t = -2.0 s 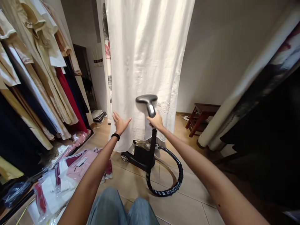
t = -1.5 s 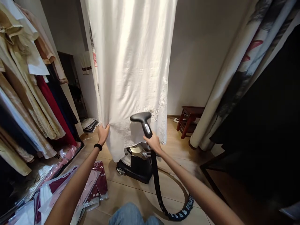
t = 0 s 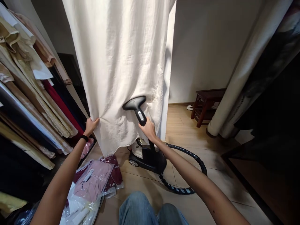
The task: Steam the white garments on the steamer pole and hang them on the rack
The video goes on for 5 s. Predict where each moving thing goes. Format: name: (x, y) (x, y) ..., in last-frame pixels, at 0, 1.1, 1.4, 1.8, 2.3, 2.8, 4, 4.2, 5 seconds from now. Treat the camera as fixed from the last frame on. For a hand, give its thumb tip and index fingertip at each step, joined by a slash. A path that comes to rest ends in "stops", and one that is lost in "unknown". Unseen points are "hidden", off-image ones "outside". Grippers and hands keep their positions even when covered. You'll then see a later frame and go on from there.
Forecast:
black garment steamer head with hose: (137, 108) (143, 117) (143, 137) (141, 139) (144, 121) (142, 140) (141, 137) (142, 129) (150, 85)
white embroidered dress: (121, 70) (121, 65) (126, 71) (130, 73) (131, 72) (129, 70) (113, 68) (112, 66) (110, 68)
left hand: (99, 118)/(97, 118) (103, 119)/(101, 118) (104, 118)/(102, 118) (103, 117)/(101, 116) (108, 118)/(106, 118) (110, 118)/(108, 117) (93, 118)/(89, 117) stops
right hand: (139, 124)/(143, 121) (143, 129)/(146, 126) (145, 149)/(147, 145) (149, 161)/(150, 154) (143, 135)/(147, 133) (141, 154)/(143, 152) (140, 148)/(143, 146) unknown

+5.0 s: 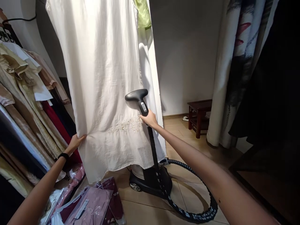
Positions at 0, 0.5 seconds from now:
black garment steamer head with hose: (140, 100) (144, 125)
right hand: (141, 115)/(143, 111) (147, 141)/(149, 137)

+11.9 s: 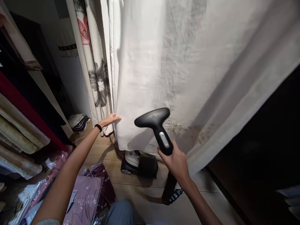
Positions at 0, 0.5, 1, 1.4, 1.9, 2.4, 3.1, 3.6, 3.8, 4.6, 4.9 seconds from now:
black garment steamer head with hose: (157, 125) (139, 126) (136, 140) (136, 112) (135, 133) (136, 123) (135, 121) (130, 141) (132, 128) (137, 128) (134, 135)
white embroidered dress: (180, 72) (164, 89) (162, 89) (170, 87) (176, 87) (176, 89) (167, 95) (161, 93) (158, 91) (162, 92) (159, 90)
left hand: (122, 118)/(122, 117) (117, 132)/(114, 132) (116, 136)/(113, 137) (118, 138)/(119, 136) (120, 140)/(120, 137) (119, 139)/(119, 136) (114, 148)/(115, 144) (118, 153)/(117, 148) (118, 154)/(118, 148) (118, 158)/(117, 152) (117, 157)/(116, 151)
right hand: (160, 148)/(165, 145) (137, 143)/(141, 141) (136, 157)/(139, 154) (138, 132)/(143, 128) (134, 149)/(138, 148) (138, 141)/(141, 137) (135, 140)/(140, 138) (129, 158)/(132, 157) (131, 146)/(135, 144) (133, 145)/(136, 146) (130, 151)/(133, 151)

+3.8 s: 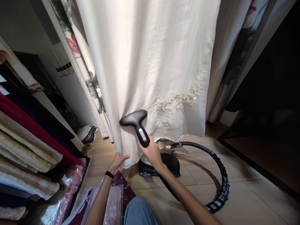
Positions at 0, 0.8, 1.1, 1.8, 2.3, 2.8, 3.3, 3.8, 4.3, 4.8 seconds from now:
black garment steamer head with hose: (137, 124) (143, 122) (142, 131) (141, 127) (141, 125) (139, 137) (143, 121) (149, 131) (131, 120) (122, 137)
white embroidered dress: (150, 72) (141, 70) (136, 69) (131, 68) (129, 68) (126, 68) (133, 68) (140, 68) (151, 68) (160, 75)
left hand: (130, 155)/(128, 149) (131, 159)/(129, 153) (129, 158)/(127, 153) (126, 158)/(124, 153) (123, 158)/(122, 153) (123, 162)/(123, 159) unknown
right hand: (140, 142)/(144, 140) (142, 140)/(146, 141) (141, 148)/(144, 148) unknown

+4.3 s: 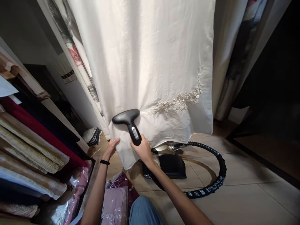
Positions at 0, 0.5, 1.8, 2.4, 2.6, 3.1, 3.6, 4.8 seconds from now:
black garment steamer head with hose: (130, 122) (123, 139) (123, 115) (130, 138) (128, 128) (119, 100) (121, 89) (145, 132)
white embroidered dress: (148, 72) (156, 78) (165, 77) (165, 76) (164, 75) (168, 73) (171, 73) (163, 73)
left hand: (120, 138)/(121, 136) (126, 149)/(126, 146) (129, 153)/(131, 148) (130, 155)/(133, 152) (131, 157)/(134, 154) (132, 159)/(136, 156) (132, 160)/(136, 157) (130, 154)/(133, 153)
right hand: (132, 142)/(137, 141) (128, 157)/(131, 154) (129, 135)/(132, 131) (138, 157)/(140, 155) (136, 148)/(139, 145) (127, 121)/(131, 116) (129, 112)/(134, 107) (146, 149)/(151, 149)

